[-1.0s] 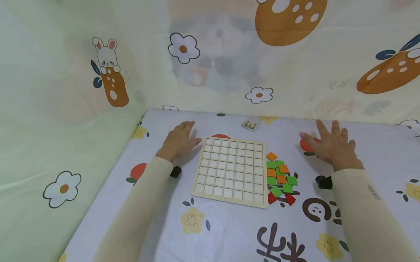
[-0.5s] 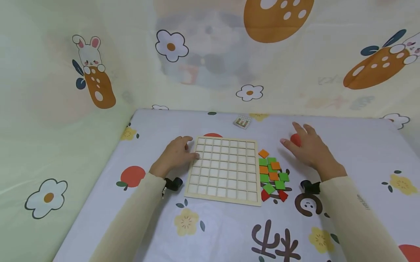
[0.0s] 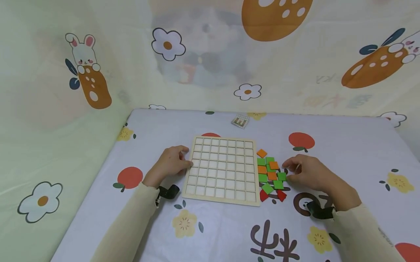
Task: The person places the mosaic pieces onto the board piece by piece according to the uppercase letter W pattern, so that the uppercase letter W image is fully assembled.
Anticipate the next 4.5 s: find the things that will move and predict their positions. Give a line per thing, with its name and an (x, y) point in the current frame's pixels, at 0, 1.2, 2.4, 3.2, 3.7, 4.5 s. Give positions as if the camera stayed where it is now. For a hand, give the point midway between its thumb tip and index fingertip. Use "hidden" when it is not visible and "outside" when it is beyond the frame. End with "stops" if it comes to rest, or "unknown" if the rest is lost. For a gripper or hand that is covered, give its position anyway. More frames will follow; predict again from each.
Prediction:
green square mosaic tile: (282, 176) (281, 171) (262, 161) (244, 157) stops
right hand: (288, 172) (284, 167) (266, 161) (249, 157) stops

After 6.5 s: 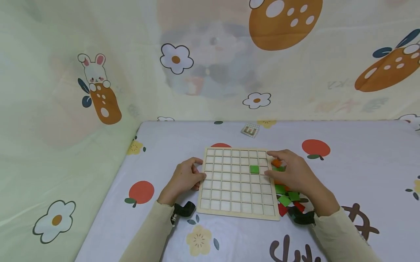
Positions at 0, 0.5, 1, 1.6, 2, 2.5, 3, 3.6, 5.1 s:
orange square mosaic tile: (297, 173) (297, 173) (297, 173) (296, 174) (297, 174) (296, 175) (297, 178) (281, 176) (255, 178)
right hand: (271, 161) (294, 159) (299, 167) (299, 170) (299, 173) (297, 173) (300, 178) (285, 176) (262, 178)

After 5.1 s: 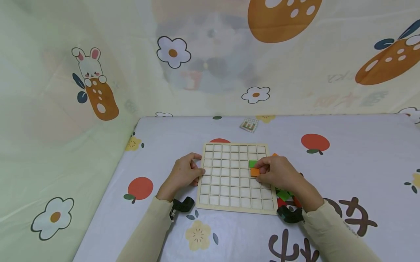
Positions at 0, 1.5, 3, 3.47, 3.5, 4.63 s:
right hand: (261, 173) (261, 173) (275, 170) (292, 175) (293, 176) (296, 190)

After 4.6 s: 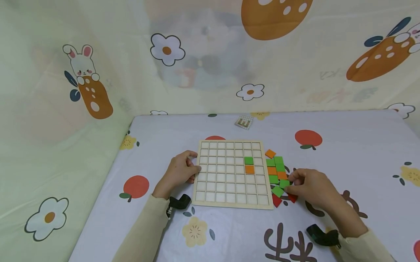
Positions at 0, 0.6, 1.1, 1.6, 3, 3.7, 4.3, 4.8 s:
green square mosaic tile: (285, 184) (278, 180) (276, 180) (274, 181) (260, 176) (252, 176) stops
right hand: (290, 185) (285, 180) (280, 179) (279, 177) (264, 176) (257, 177) stops

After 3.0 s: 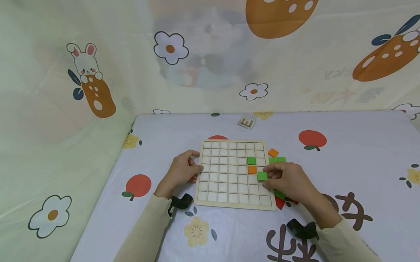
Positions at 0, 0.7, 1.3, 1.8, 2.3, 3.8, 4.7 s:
green square mosaic tile: (262, 176) (255, 177) stops

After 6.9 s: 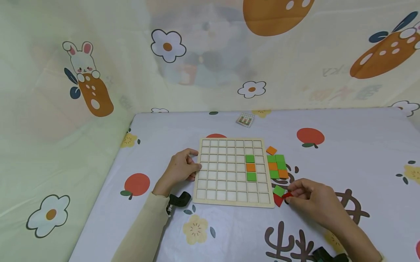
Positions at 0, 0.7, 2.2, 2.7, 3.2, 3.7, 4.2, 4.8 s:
red square mosaic tile: (287, 196) (278, 193) (274, 200) (274, 202) (274, 204) (273, 204) (273, 204) (266, 192)
right hand: (291, 193) (284, 190) (274, 200) (275, 204) (275, 206) (274, 203) (272, 203) (268, 190)

